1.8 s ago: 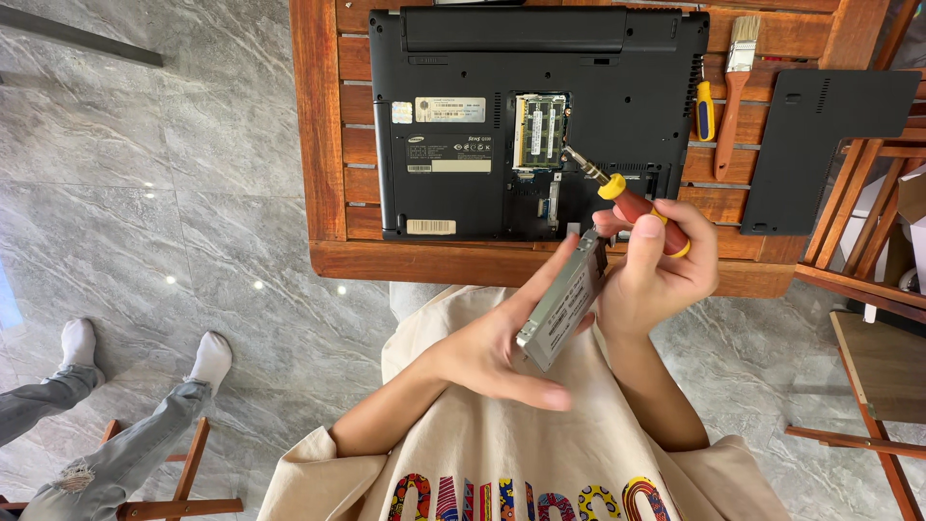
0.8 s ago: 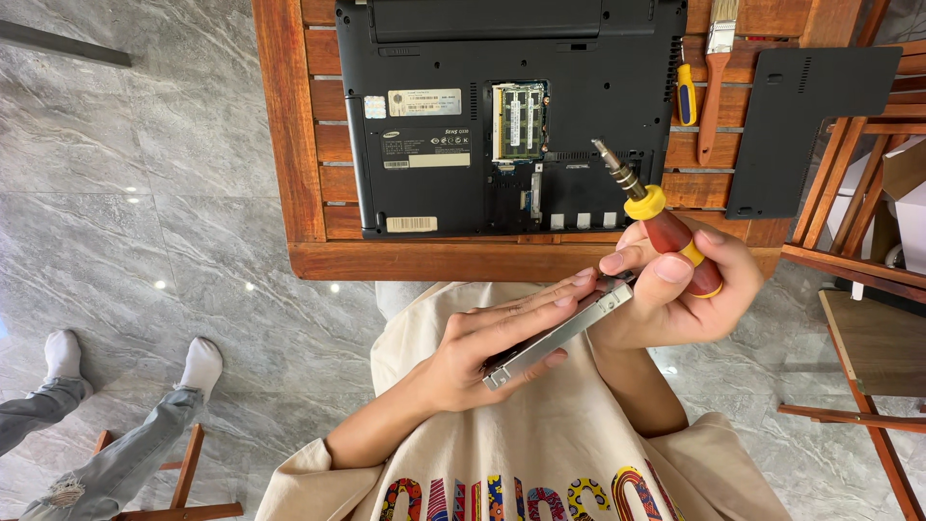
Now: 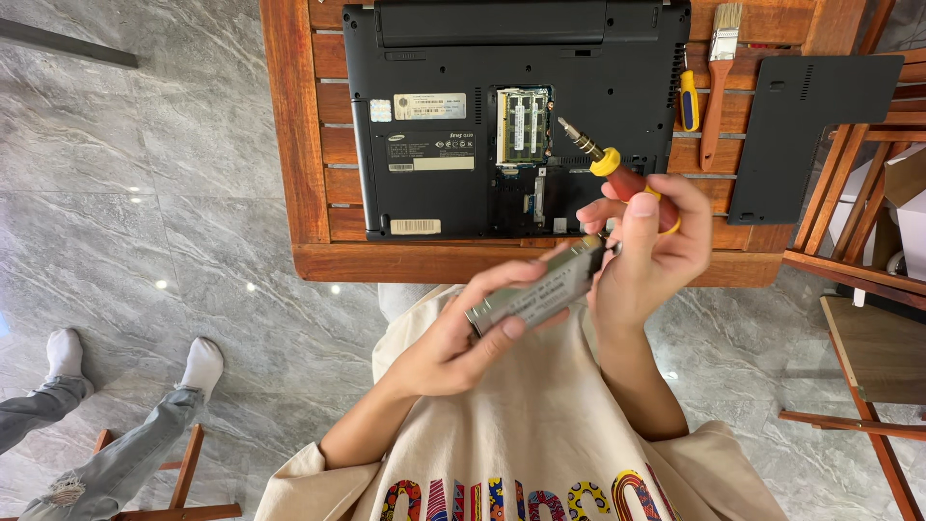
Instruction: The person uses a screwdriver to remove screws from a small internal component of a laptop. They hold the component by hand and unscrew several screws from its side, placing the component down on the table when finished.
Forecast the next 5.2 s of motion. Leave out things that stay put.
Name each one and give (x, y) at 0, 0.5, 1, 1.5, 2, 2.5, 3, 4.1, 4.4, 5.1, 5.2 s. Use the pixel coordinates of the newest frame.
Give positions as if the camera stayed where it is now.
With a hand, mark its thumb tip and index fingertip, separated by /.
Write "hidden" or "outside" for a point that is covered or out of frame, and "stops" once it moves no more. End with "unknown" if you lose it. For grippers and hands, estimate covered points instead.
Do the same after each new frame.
silver drive in metal caddy: (538, 289) (499, 264) (464, 244) (420, 223) (429, 226) (438, 226) (448, 231) (499, 282) (502, 298) (496, 312) (495, 314)
red and yellow screwdriver: (621, 177) (609, 183) (590, 208) (614, 192) (599, 213) (647, 169) (614, 109) (688, 121) stops
left hand: (523, 320)/(538, 262) (484, 289)/(494, 240) (463, 258)/(448, 217) (418, 233)/(396, 195) (428, 235)/(407, 195) (439, 235)/(420, 198) (451, 240)/(439, 202) (509, 311)/(506, 290) (502, 341)/(503, 310) (504, 334)/(504, 325) (504, 336)/(505, 328)
right hand: (645, 199)/(651, 189) (627, 208)/(611, 204) (592, 234)/(586, 220) (614, 206)/(619, 179) (593, 216)/(608, 205) (628, 183)/(653, 169) (610, 117)/(621, 102) (534, 268)/(563, 233) (551, 290)/(572, 264) (548, 308)/(566, 276) (548, 311)/(566, 279)

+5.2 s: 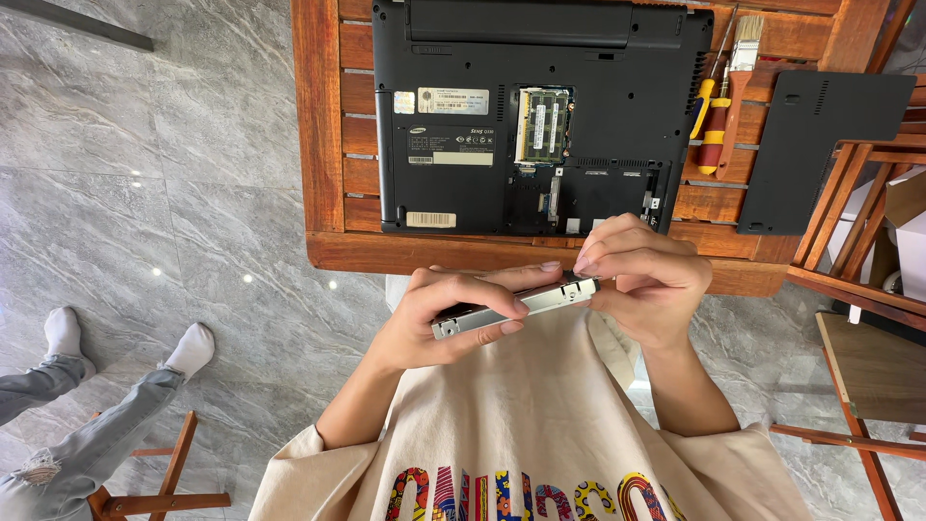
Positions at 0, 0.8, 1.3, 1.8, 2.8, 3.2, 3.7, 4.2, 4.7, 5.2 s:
silver drive in metal caddy: (515, 305) (512, 314) (512, 313) (513, 321) stops
left hand: (525, 326)/(528, 318) (521, 334)/(523, 332) (522, 332)/(522, 328) (499, 360)/(516, 341) (509, 366)/(517, 349) (509, 365)/(518, 348) (506, 364)/(517, 348) (501, 376)/(525, 344) (506, 368)/(523, 351) (504, 362)/(520, 347)
right hand: (566, 306)/(584, 275) (564, 312)/(584, 283) (564, 312)/(584, 286) (557, 318)/(583, 294) (555, 319)/(585, 303) (558, 321)/(588, 302) (587, 337)/(602, 268) (562, 317)/(585, 299) (562, 326)/(586, 302) (618, 299)/(638, 256)

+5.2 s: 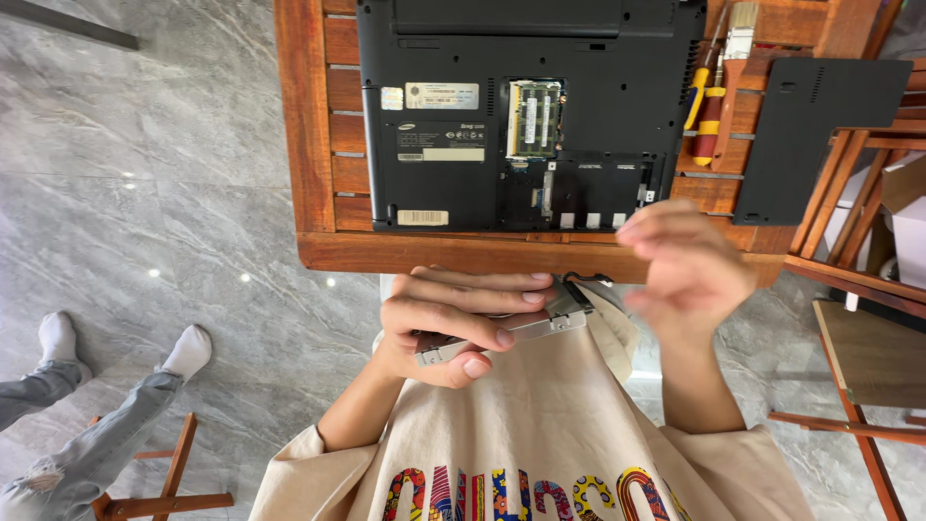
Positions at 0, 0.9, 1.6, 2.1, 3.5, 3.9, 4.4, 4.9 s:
silver drive in metal caddy: (506, 326) (497, 315) (502, 315) (508, 308) (499, 302) stops
left hand: (493, 364)/(509, 348) (485, 355)/(501, 341) (490, 358)/(507, 342) (509, 358)/(518, 351) (506, 362)/(523, 351) (506, 361)/(523, 352) (501, 332)/(529, 342) (508, 328)/(531, 335)
right hand: (610, 295)/(630, 251) (577, 190)/(570, 196) (597, 307)/(598, 297) (583, 318)/(584, 307) (563, 313)/(579, 298) (571, 316)/(584, 264) (571, 317)/(579, 281) (573, 311)/(574, 271)

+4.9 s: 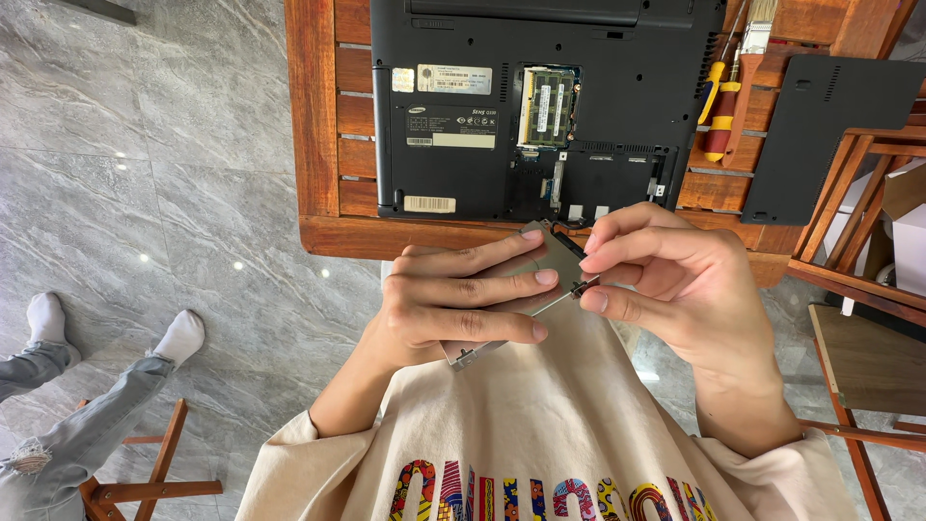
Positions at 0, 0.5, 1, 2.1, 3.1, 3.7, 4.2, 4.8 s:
silver drive in metal caddy: (512, 292) (513, 287) (511, 281) (515, 283) (516, 286) (529, 303) (550, 351) (541, 355)
small black screw: (579, 291) (577, 269) (572, 260) (624, 262) (632, 268) (625, 291) (650, 342) (646, 344)
left hand: (520, 317)/(544, 325) (523, 314)/(535, 302) (527, 301)/(530, 287) (510, 327)/(527, 292) (512, 326)/(527, 304) (485, 371)/(545, 284) (483, 390)/(542, 361) (468, 402)/(533, 389)
right hand: (583, 304)/(587, 263) (581, 282)/(586, 249) (577, 263)/(580, 247) (631, 263)/(633, 254) (639, 274)/(639, 261) (627, 294)/(624, 285) (660, 342)/(652, 336) (654, 342)/(648, 337)

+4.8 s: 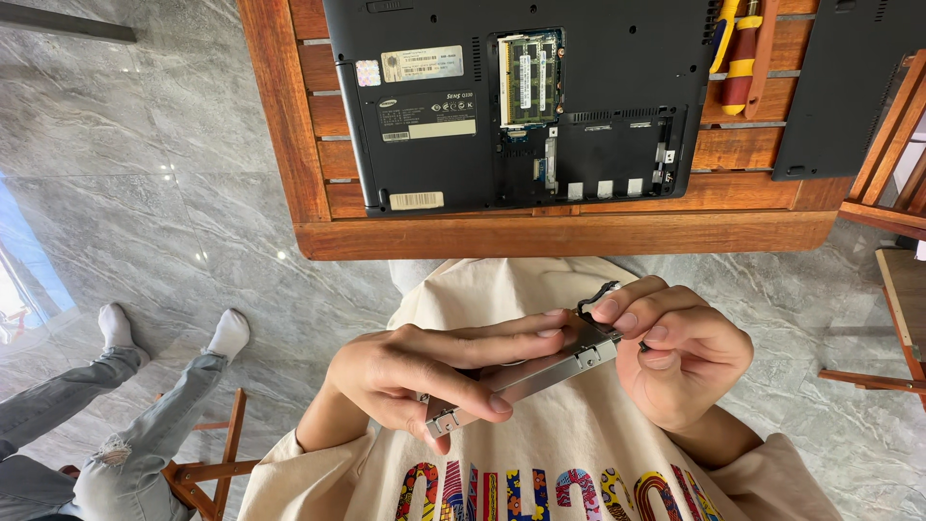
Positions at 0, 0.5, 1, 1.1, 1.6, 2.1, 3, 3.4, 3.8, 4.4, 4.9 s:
silver drive in metal caddy: (521, 372) (519, 371) (520, 372) (522, 373) (523, 376) (523, 376) (521, 382) (508, 371) (496, 349) (490, 332) (487, 332)
small black screw: (644, 346) (642, 344) (653, 349) (666, 350) (660, 350) (662, 349) (664, 346) (637, 326) (630, 304) (583, 308) (558, 302)
left hand: (433, 436)/(501, 420) (428, 438)/(495, 430) (427, 441)/(492, 441) (429, 436)/(496, 438) (423, 440)/(494, 441) (426, 436)/(485, 450) (413, 494)/(479, 483) (416, 477)/(467, 468) (409, 450)/(452, 442) (414, 441)/(465, 426) (418, 441)/(465, 420)
right hand: (652, 345)/(648, 338) (651, 344)/(647, 337) (663, 349)/(656, 339) (675, 353)/(668, 340) (668, 352)/(664, 339) (669, 351)/(666, 338) (676, 351)/(672, 327) (652, 328)/(647, 312) (655, 309)/(641, 295) (601, 313)/(591, 304) (576, 303)/(572, 297)

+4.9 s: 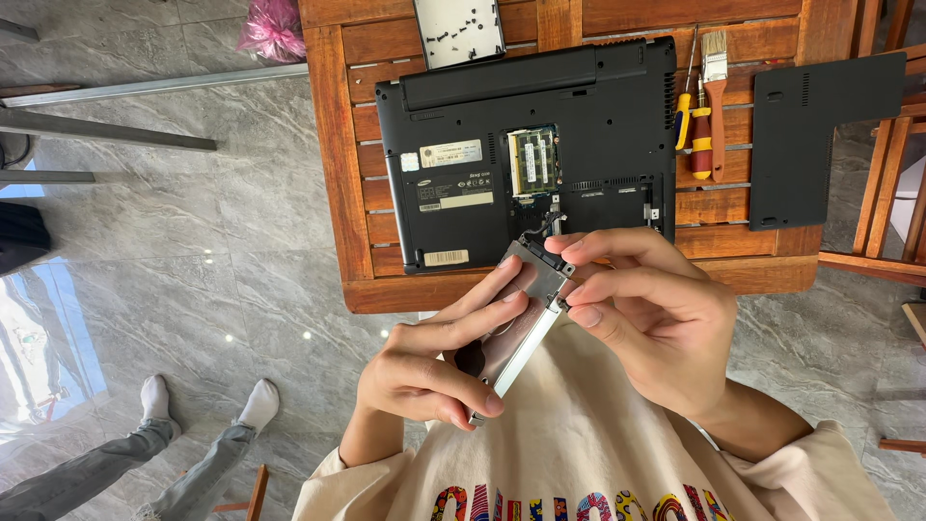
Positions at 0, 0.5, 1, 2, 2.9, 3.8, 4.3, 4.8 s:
small black screw: (564, 305) (568, 309) (570, 311) (578, 303) stops
right hand: (578, 305)/(575, 302) (581, 311)/(581, 307) (585, 310)/(584, 306) (596, 308)/(591, 299) (604, 306)/(603, 298) (599, 306)/(595, 302) (594, 312)/(594, 306) (596, 313)/(604, 280)

